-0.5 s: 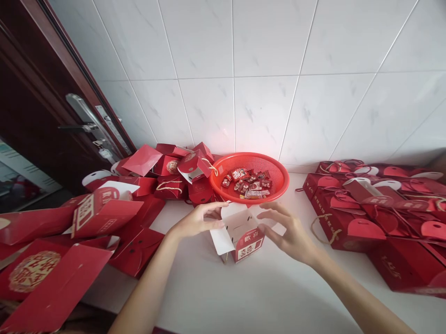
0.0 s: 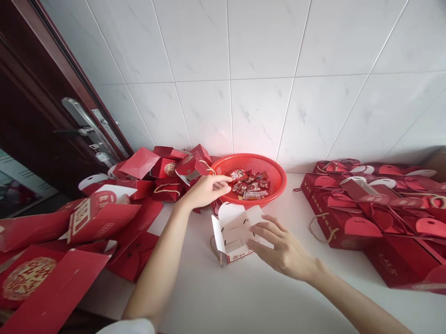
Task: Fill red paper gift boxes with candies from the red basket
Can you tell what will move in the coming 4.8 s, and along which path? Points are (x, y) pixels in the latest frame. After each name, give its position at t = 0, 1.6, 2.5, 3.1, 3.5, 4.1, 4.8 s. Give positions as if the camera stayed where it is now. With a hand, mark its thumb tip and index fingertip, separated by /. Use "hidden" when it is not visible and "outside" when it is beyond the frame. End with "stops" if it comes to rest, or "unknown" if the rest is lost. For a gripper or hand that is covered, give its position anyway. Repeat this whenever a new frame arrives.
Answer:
handful of small wrapped candies: hidden (261, 174) (258, 174) (259, 169) (267, 165) (265, 162) (270, 161)
left hand: (231, 188)/(233, 182) (250, 187)/(250, 188) (258, 165)/(256, 170) (258, 173)/(260, 167) (262, 197)/(263, 196) (265, 164)/(260, 166) (247, 188)/(251, 186)
right hand: (258, 245)/(247, 243) (262, 168)/(261, 167) (259, 171)/(260, 167) (257, 166)/(261, 169) (262, 161)/(269, 164) (264, 161)/(265, 165) (266, 159)/(269, 161)

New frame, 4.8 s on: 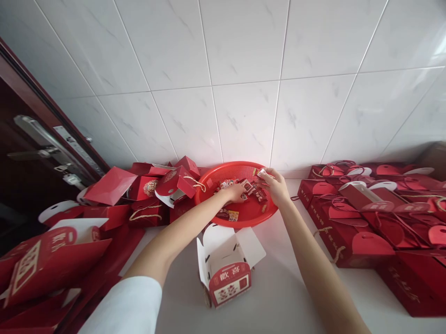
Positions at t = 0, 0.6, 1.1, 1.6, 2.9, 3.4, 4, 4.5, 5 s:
red gift box with cream label: (227, 270) (227, 270) (227, 270) (227, 270) (227, 270) (227, 270) (231, 278) (264, 273) (256, 274)
handful of small wrapped candies: (262, 173) (261, 173) (260, 172) (260, 172) (224, 252) (226, 275) (226, 275) (226, 275) hidden
left hand: (241, 202)/(245, 199) (240, 209)/(249, 198) (252, 204)/(251, 202) (252, 211)/(255, 202) (220, 230)/(224, 219) (217, 244)/(222, 234) (215, 262)/(218, 244) (249, 254)/(253, 232) (263, 264)/(270, 250)
right hand: (258, 172)/(261, 172) (259, 172)/(262, 173) (259, 171)/(260, 173) (258, 172)/(260, 172) (227, 247)/(223, 253) (228, 239)/(233, 239) (254, 257)/(252, 258) (279, 260)/(281, 251) (273, 278)/(270, 256)

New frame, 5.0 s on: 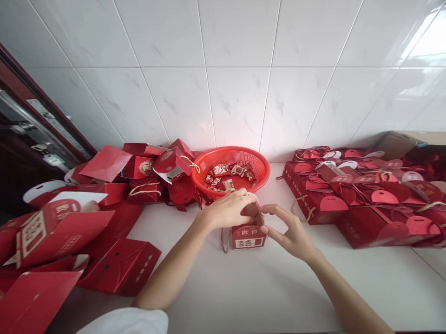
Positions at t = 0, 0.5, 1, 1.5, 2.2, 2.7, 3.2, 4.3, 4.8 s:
red gift box with cream label: (247, 229) (246, 228) (243, 226) (244, 228) (248, 227) (253, 226) (254, 226) (262, 219) (278, 228)
left hand: (254, 220)/(259, 211) (248, 233)/(252, 213) (238, 218)/(236, 205) (244, 211)/(242, 212) (244, 227)/(246, 216) (249, 224)/(251, 217) (241, 227)/(254, 214) (271, 214)/(268, 179) (271, 219)/(272, 216)
right hand: (261, 226)/(259, 214) (260, 227)/(250, 213) (256, 233)/(246, 224) (257, 226)/(249, 227) (261, 218)/(260, 220) (260, 217)/(262, 220) (259, 220)/(256, 223) (260, 190)/(266, 198) (267, 204)/(275, 208)

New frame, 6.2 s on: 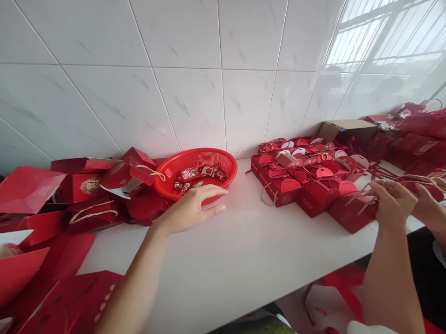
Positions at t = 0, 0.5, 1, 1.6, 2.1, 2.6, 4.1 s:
red gift box with cream label: (353, 210) (327, 215) stops
red gift box with round gold emblem: (80, 302) (80, 302) (89, 308) (195, 226) (210, 218) (204, 224) (209, 236)
left hand: (226, 207)/(228, 194) (207, 229)/(213, 213) (108, 284)/(94, 258) (206, 236)/(191, 190) (192, 204)/(193, 190) (181, 221)/(202, 200) (206, 235)/(203, 204)

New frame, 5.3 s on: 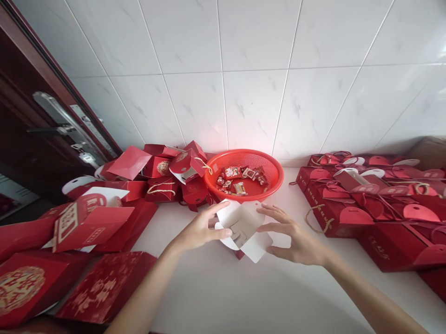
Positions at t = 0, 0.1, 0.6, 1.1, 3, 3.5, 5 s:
handful of red and gold wrapped candies: hidden hidden (260, 171) (254, 172) (273, 166) (273, 167) (287, 159)
left hand: (233, 232)/(230, 201) (230, 228)/(229, 202) (236, 188)/(231, 181) unknown
right hand: (268, 247)/(255, 233) (270, 244)/(258, 230) (260, 166)/(260, 171) (256, 169)/(254, 170) (270, 165)/(272, 158) (267, 162)/(271, 166) (288, 153)/(291, 161)

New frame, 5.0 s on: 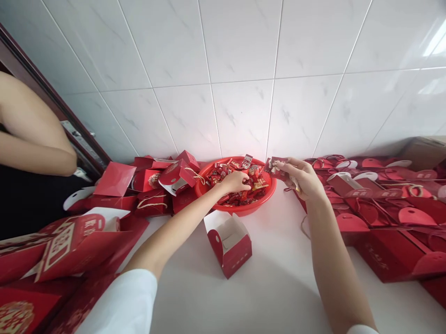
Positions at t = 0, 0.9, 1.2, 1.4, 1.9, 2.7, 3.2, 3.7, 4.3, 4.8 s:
handful of red and gold wrapped candies: (275, 168) (263, 176) (256, 177) (254, 176) (267, 179) (267, 177) (259, 179) (256, 179) (258, 179) (264, 178)
yellow and white candy packet: (259, 186) (259, 186) (258, 185) (258, 185) (257, 185) (261, 175) (253, 172) (251, 174) (254, 172) (262, 173)
left hand: (249, 190)/(244, 187) (248, 182)/(241, 178) (244, 180)/(243, 175) (237, 175)/(237, 174) (252, 190)/(250, 192) (254, 173)/(254, 170) (251, 168)/(247, 157) (248, 167)/(245, 164) (253, 176)/(248, 166) (238, 179)/(239, 178)
right hand: (275, 163)/(280, 170) (258, 171)/(261, 173) (251, 173)/(250, 171) (251, 174)/(253, 174) (259, 167)/(262, 174) (260, 171)/(264, 164) (252, 166)/(251, 167) (249, 168)/(249, 168) (252, 166)/(249, 166) (255, 165)/(256, 167)

